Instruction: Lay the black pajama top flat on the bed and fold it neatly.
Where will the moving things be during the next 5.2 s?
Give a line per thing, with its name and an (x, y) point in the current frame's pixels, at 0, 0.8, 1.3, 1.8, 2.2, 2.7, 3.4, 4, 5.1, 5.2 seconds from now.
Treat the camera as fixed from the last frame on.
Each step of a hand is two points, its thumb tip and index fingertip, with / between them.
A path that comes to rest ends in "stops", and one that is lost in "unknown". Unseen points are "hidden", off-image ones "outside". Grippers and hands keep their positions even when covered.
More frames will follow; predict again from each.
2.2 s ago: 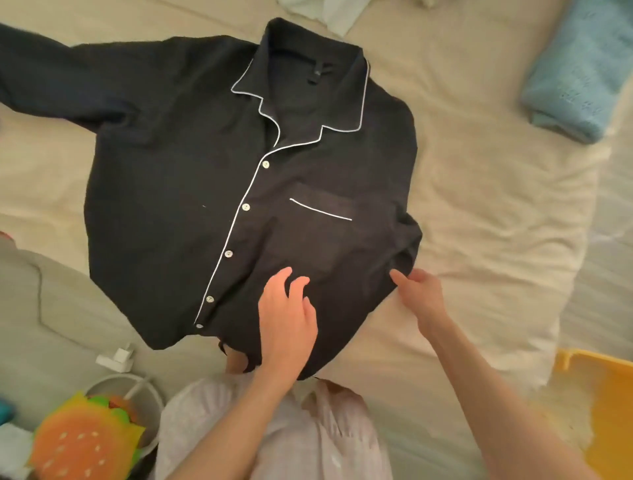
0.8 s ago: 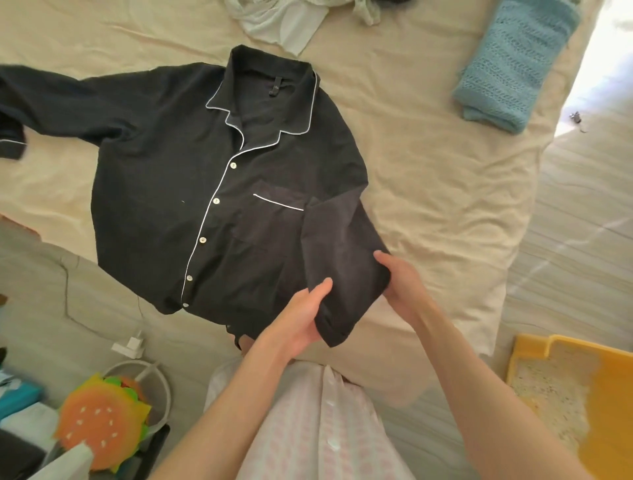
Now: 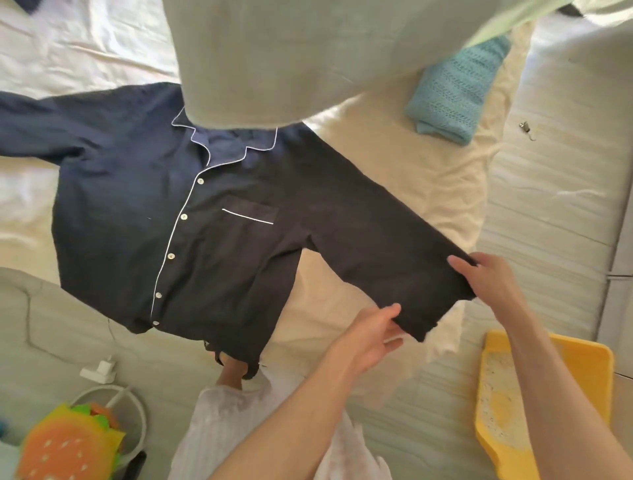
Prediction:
black pajama top with white piping: (188, 216) (190, 213) (193, 216) (193, 218) (194, 221) (192, 225) (191, 229) (191, 236) (216, 220) (215, 221)
left hand: (403, 308)/(411, 309) (294, 286)/(280, 286) (289, 308)/(298, 300) (291, 322)/(301, 309) (257, 344)/(257, 334) (263, 351)/(267, 341) (262, 379)/(264, 347) (290, 332)/(295, 304) (288, 253)/(290, 259) (284, 260)/(281, 274)
right hand: (448, 257)/(451, 270) (315, 245)/(310, 261) (324, 223)/(330, 226) (308, 251)/(308, 259) (316, 269)/(313, 271) (282, 307)/(284, 309) (294, 315)/(291, 326) (388, 313)/(382, 313) (341, 289)/(335, 291) (360, 274)/(353, 271)

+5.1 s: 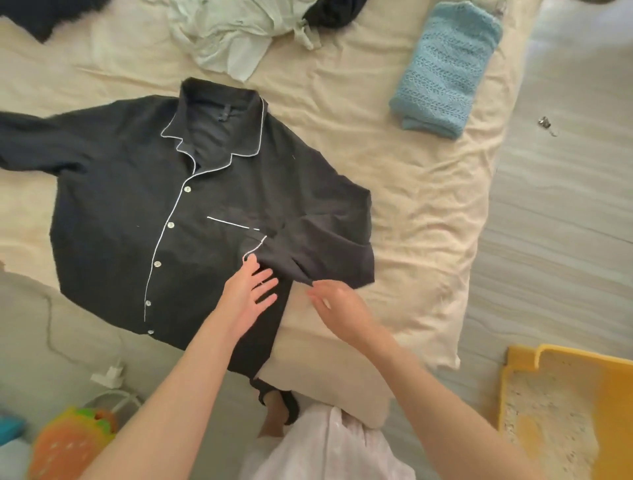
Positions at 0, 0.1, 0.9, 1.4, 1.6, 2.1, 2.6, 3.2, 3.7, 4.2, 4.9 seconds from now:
black pajama top with white piping: (178, 223) (179, 224) (163, 229) (143, 239) (132, 247) (112, 267) (76, 274) (105, 232) (152, 226) (169, 217) (172, 208)
left hand: (254, 255)/(262, 263) (254, 263)/(256, 279) (242, 286)/(245, 275) (197, 325)/(199, 333) (173, 349)/(164, 367) (128, 376)/(124, 383) (52, 361)/(49, 383) outside (16, 287)/(17, 278) (144, 257)/(146, 228) (35, 211)/(37, 201)
right hand: (311, 293)/(308, 296) (332, 277)/(328, 275) (261, 296)/(267, 267) (223, 351)/(216, 340) (227, 349)/(219, 341) (201, 372)/(204, 355) (128, 345)/(147, 306) (125, 273)/(140, 242) (141, 273)/(156, 250) (221, 237)/(233, 214) (144, 219)/(161, 198)

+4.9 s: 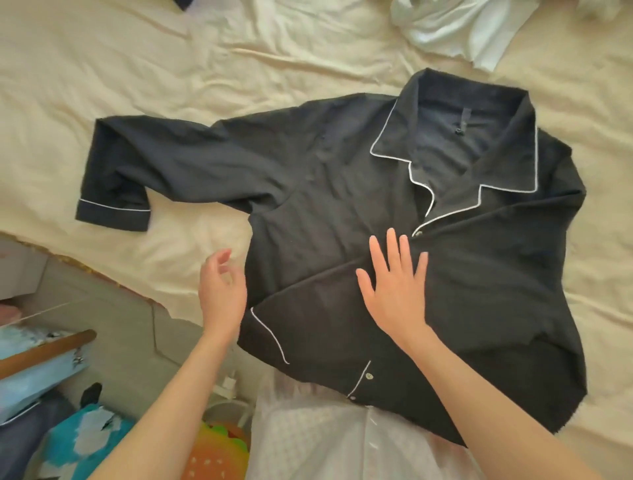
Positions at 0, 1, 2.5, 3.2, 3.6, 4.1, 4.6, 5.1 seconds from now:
black pajama top with white piping: (401, 259) (266, 215) (425, 280) (423, 272) (416, 260) (408, 259) (410, 258) (402, 284)
left hand: (233, 264)/(228, 247) outside (455, 409)/(461, 379) (378, 289)/(377, 254) (304, 267)/(299, 237) (262, 285)/(253, 254) (260, 352)/(259, 343) (273, 398)/(273, 403)
right hand: (363, 272)/(377, 241) (148, 183)/(174, 175) (543, 376)/(529, 356) (412, 316)/(416, 282) (406, 295)/(421, 264) (358, 297)/(365, 270) (393, 387)/(397, 369) (474, 435)/(500, 439)

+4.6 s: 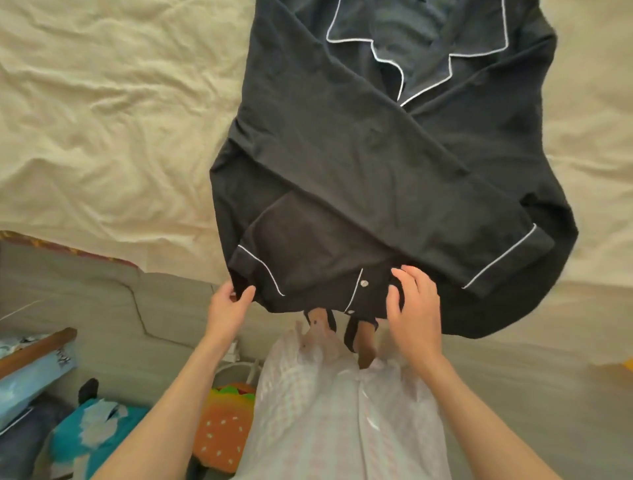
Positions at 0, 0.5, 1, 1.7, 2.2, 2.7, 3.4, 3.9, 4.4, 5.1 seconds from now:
black pajama top with white piping: (391, 153) (386, 187) (382, 205) (394, 223) (397, 229) (391, 226) (394, 227) (392, 225) (423, 223) (409, 118)
left hand: (252, 287)/(249, 280) (275, 332)/(277, 337) (279, 358)/(269, 351) (247, 389)/(245, 372) (248, 385)/(235, 364) (229, 399)/(209, 390) (226, 397)/(220, 385) (256, 401)/(252, 389) (225, 288)/(225, 288) (308, 130)/(297, 115)
right hand: (394, 288)/(395, 271) (477, 323)/(501, 322) (464, 340)/(463, 337) (483, 373)/(478, 367) (490, 370)/(480, 369) (489, 391)/(484, 385) (521, 388)/(513, 384) (486, 404)/(491, 401) (592, 316)/(584, 306) (496, 161)/(498, 140)

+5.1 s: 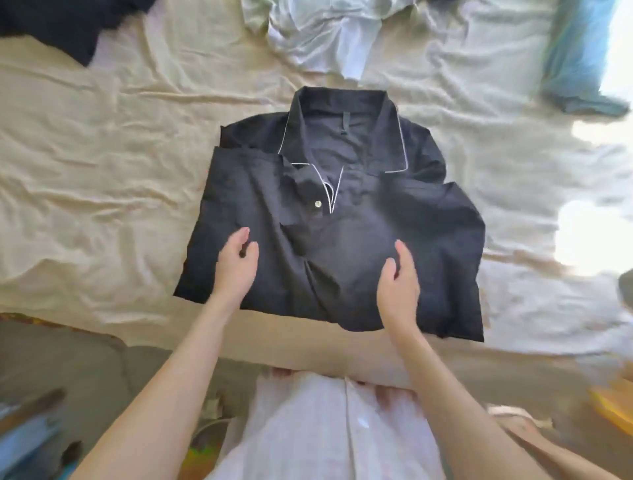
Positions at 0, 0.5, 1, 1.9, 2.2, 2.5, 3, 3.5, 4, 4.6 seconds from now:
black pajama top with white piping: (331, 226) (329, 219) (332, 210) (322, 210) (320, 203) (330, 206) (338, 199) (335, 172) (334, 178) (341, 186)
left hand: (253, 240)/(248, 225) (274, 234)/(296, 202) (284, 158)/(285, 158) (214, 145)/(214, 148) (198, 122)/(200, 119) (292, 157)/(289, 129) (309, 133)/(310, 131) (320, 170)/(321, 141) (344, 254)/(346, 228) (350, 260)/(350, 240)
right hand: (394, 260)/(399, 240) (356, 218)/(360, 192) (402, 183)/(406, 181) (328, 190)/(336, 185) (335, 160)/(338, 159) (350, 170)/(365, 144) (376, 152)/(377, 150) (369, 158)/(379, 135) (451, 240)/(470, 232) (478, 258)/(478, 259)

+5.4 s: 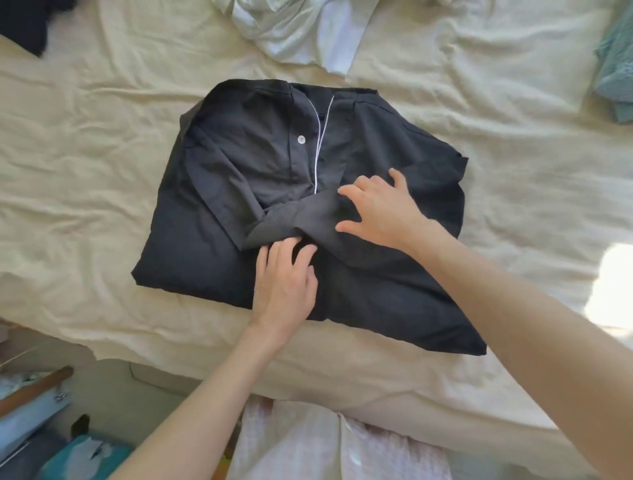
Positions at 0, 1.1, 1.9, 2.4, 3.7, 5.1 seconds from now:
black pajama top with white piping: (312, 218) (330, 216) (320, 210) (323, 212) (370, 232) (399, 251)
left hand: (304, 268)/(306, 252) (250, 160)/(246, 149) (197, 104)/(199, 102) (209, 182)/(204, 153) (375, 242)/(373, 227) (318, 326)/(322, 320)
right hand: (337, 222)/(341, 185) (347, 164)/(348, 131) (328, 150)/(328, 123) (320, 241)/(316, 215) (465, 233)/(422, 236) (452, 348)/(455, 345)

